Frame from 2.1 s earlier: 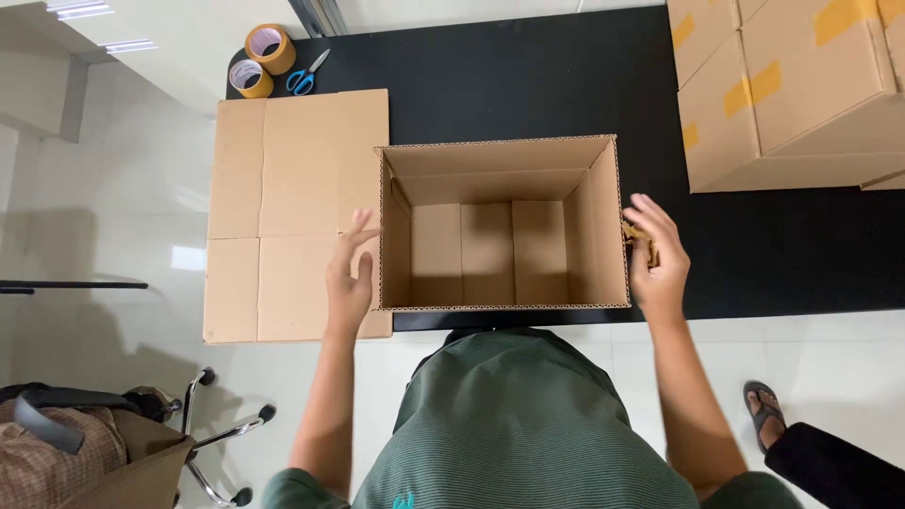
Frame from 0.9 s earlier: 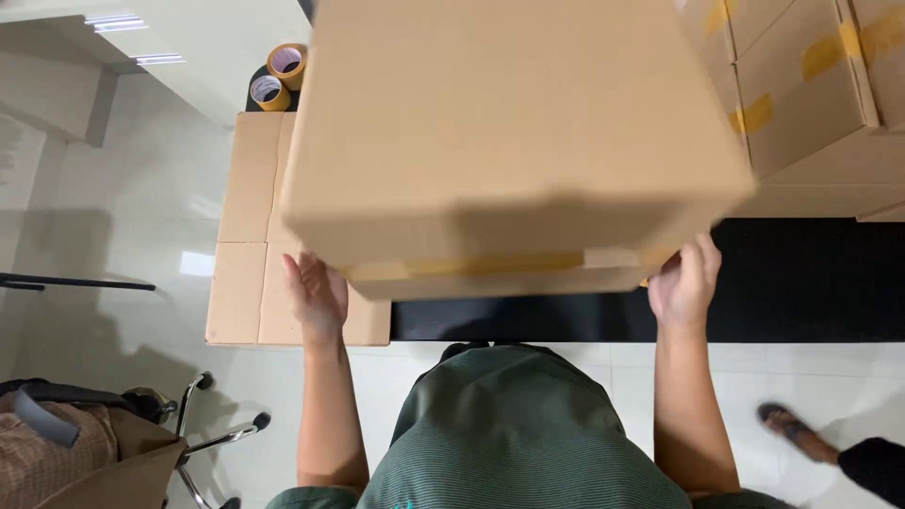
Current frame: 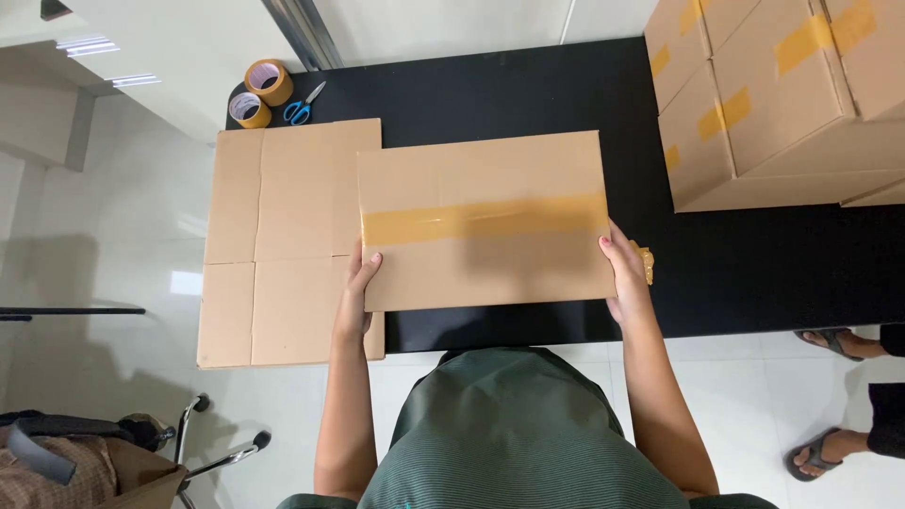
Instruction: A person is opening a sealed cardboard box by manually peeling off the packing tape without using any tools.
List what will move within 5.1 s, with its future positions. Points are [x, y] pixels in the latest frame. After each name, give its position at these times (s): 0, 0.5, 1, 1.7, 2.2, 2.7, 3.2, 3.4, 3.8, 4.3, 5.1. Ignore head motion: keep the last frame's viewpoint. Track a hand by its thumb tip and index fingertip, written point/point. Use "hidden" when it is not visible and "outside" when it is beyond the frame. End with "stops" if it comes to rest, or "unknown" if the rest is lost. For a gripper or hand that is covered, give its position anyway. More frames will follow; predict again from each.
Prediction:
left hand: [380, 253]/[366, 226] [397, 283]/[381, 214] [510, 327]/[507, 243] [518, 320]/[530, 247] stops
right hand: [601, 236]/[603, 209] [623, 252]/[618, 237] [582, 251]/[579, 242] [565, 229]/[569, 229] [568, 227]/[573, 234] [573, 220]/[576, 222] [568, 227]/[567, 232] [567, 229]/[568, 234] [571, 223]/[572, 231] [568, 228]/[573, 240] [573, 242]/[575, 243]

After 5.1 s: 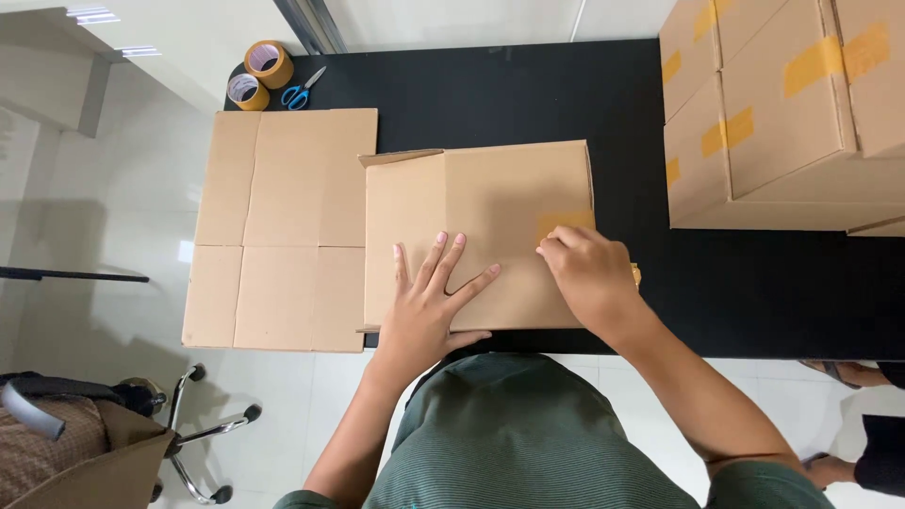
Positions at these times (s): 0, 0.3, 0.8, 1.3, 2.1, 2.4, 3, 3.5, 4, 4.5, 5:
right hand: [552, 259]/[554, 261] [553, 258]/[550, 261] [541, 211]/[539, 213] [543, 213]/[541, 216] [543, 208]/[540, 211] [544, 209]/[540, 213] [545, 213]/[541, 217] [543, 209]/[550, 215] [547, 207]/[549, 217] [546, 206]/[549, 218] [538, 215]/[541, 216]

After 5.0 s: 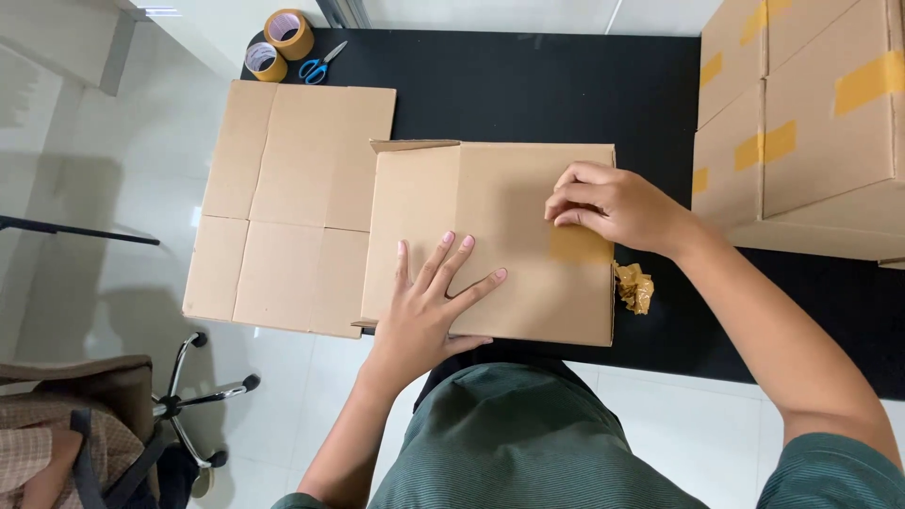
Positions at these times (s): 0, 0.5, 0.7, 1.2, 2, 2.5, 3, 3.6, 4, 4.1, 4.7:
right hand: [553, 220]/[556, 221] [551, 217]/[558, 223] [561, 216]/[567, 222] [547, 225]/[562, 224] [546, 225]/[559, 228] [558, 219]/[570, 224] [584, 212]/[589, 219] [585, 246]/[626, 216] [550, 245]/[576, 252] [551, 244]/[572, 254] [533, 255]/[572, 253]

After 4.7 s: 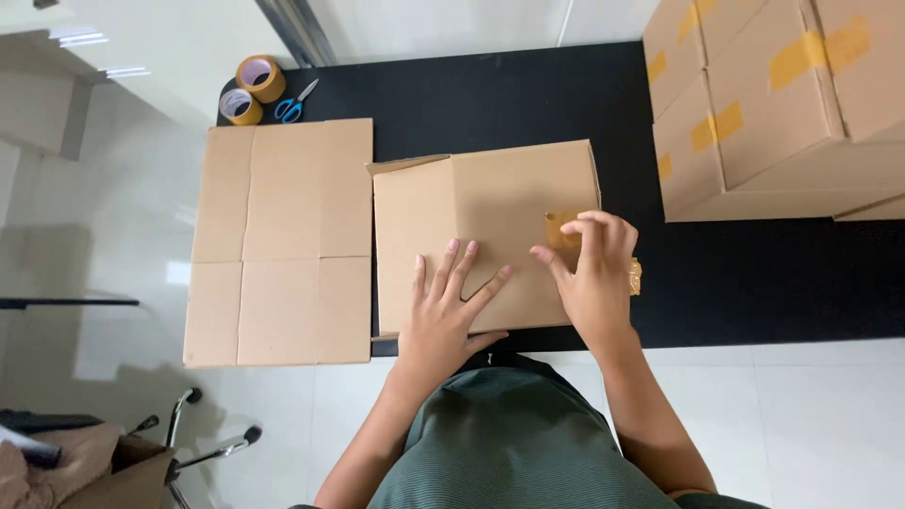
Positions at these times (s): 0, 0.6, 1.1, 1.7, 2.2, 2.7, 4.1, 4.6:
brown cardboard box: [488, 239] [475, 238] [482, 249] [472, 249] [469, 247] [461, 248] [469, 251] [473, 252]
strip of yellow packing tape: [564, 229] [611, 224] [516, 254] [472, 244] [465, 241] [466, 244] [519, 250] [511, 246]
left hand: [506, 338]/[512, 270] [491, 344]/[467, 244] [431, 363]/[394, 259] [347, 327]/[358, 253] [381, 285]/[375, 230] [374, 280]/[365, 235] stops
right hand: [533, 248]/[569, 240] [650, 229]/[635, 231] [480, 265]/[489, 254] [344, 256]/[359, 259] [381, 243]/[393, 244] [382, 246]/[390, 252] [596, 222]/[599, 229] [450, 265]/[459, 239]

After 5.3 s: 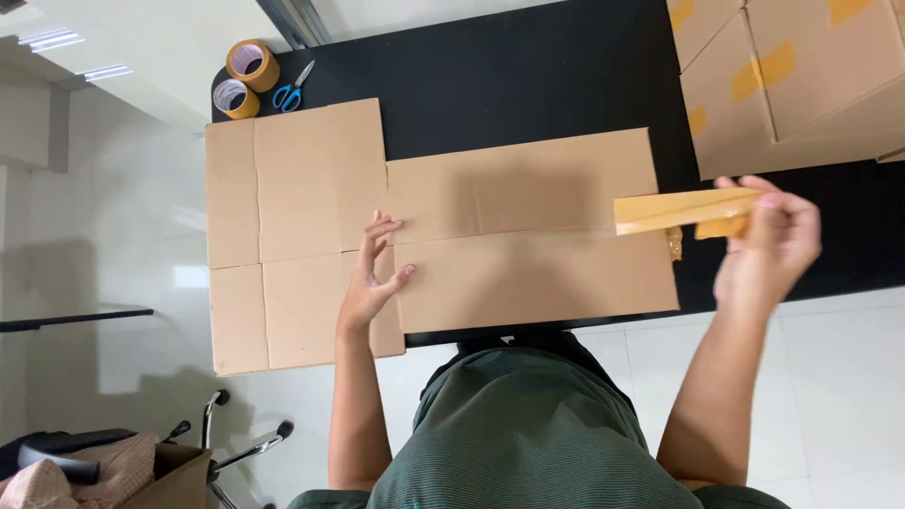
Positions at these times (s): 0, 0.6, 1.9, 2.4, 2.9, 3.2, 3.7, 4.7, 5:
brown cardboard box: [529, 230] [556, 228] [568, 229] [568, 230] [569, 229] [568, 230] [565, 232] [559, 226] [542, 233]
strip of yellow packing tape: [682, 211] [668, 210] [715, 225] [687, 220] [727, 214] [710, 223] [671, 226] [667, 234] [665, 236]
left hand: [412, 265]/[402, 227] [570, 243]/[559, 195] [641, 227]/[628, 185] [640, 226]/[627, 187] [641, 226]/[627, 187] [642, 227]/[626, 189] [643, 230]/[626, 192] [422, 282]/[382, 270] [347, 297]/[399, 288]
right hand: [767, 196]/[767, 199] [643, 215]/[645, 196] [724, 231]/[727, 220] [734, 203]/[724, 201] [726, 225]/[737, 216] [717, 233]/[711, 196] [669, 238]/[678, 218] [720, 219]/[695, 203] [738, 248]/[689, 260]

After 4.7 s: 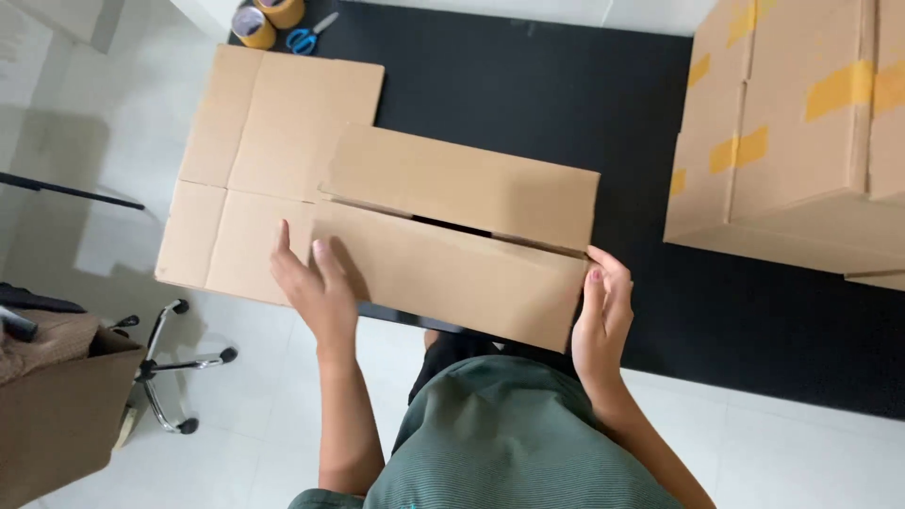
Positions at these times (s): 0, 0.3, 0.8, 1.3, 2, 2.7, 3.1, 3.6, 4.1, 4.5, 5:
brown cardboard box: [455, 233] [437, 235] [431, 238] [399, 216] [394, 200] [437, 202] [461, 197] [333, 193] [241, 184] [260, 171] [260, 164]
left hand: [317, 246]/[284, 223] [243, 238]/[296, 245] [390, 279]/[390, 270] [240, 238]/[278, 250] [216, 283]/[269, 244] [279, 302]/[275, 267] [296, 302]/[285, 275] [255, 376]/[266, 366] [270, 319]/[280, 302] [313, 300]/[315, 276] [328, 295]/[322, 270]
right hand: [599, 273]/[591, 252] [605, 306]/[567, 304] [611, 366]/[566, 345] [604, 359]/[555, 346] [449, 262]/[440, 267] [616, 235]/[582, 248] [603, 149]/[588, 152] [457, 116]/[533, 63] [355, 172]/[364, 127] [364, 175]/[378, 143] [335, 195]/[348, 156]

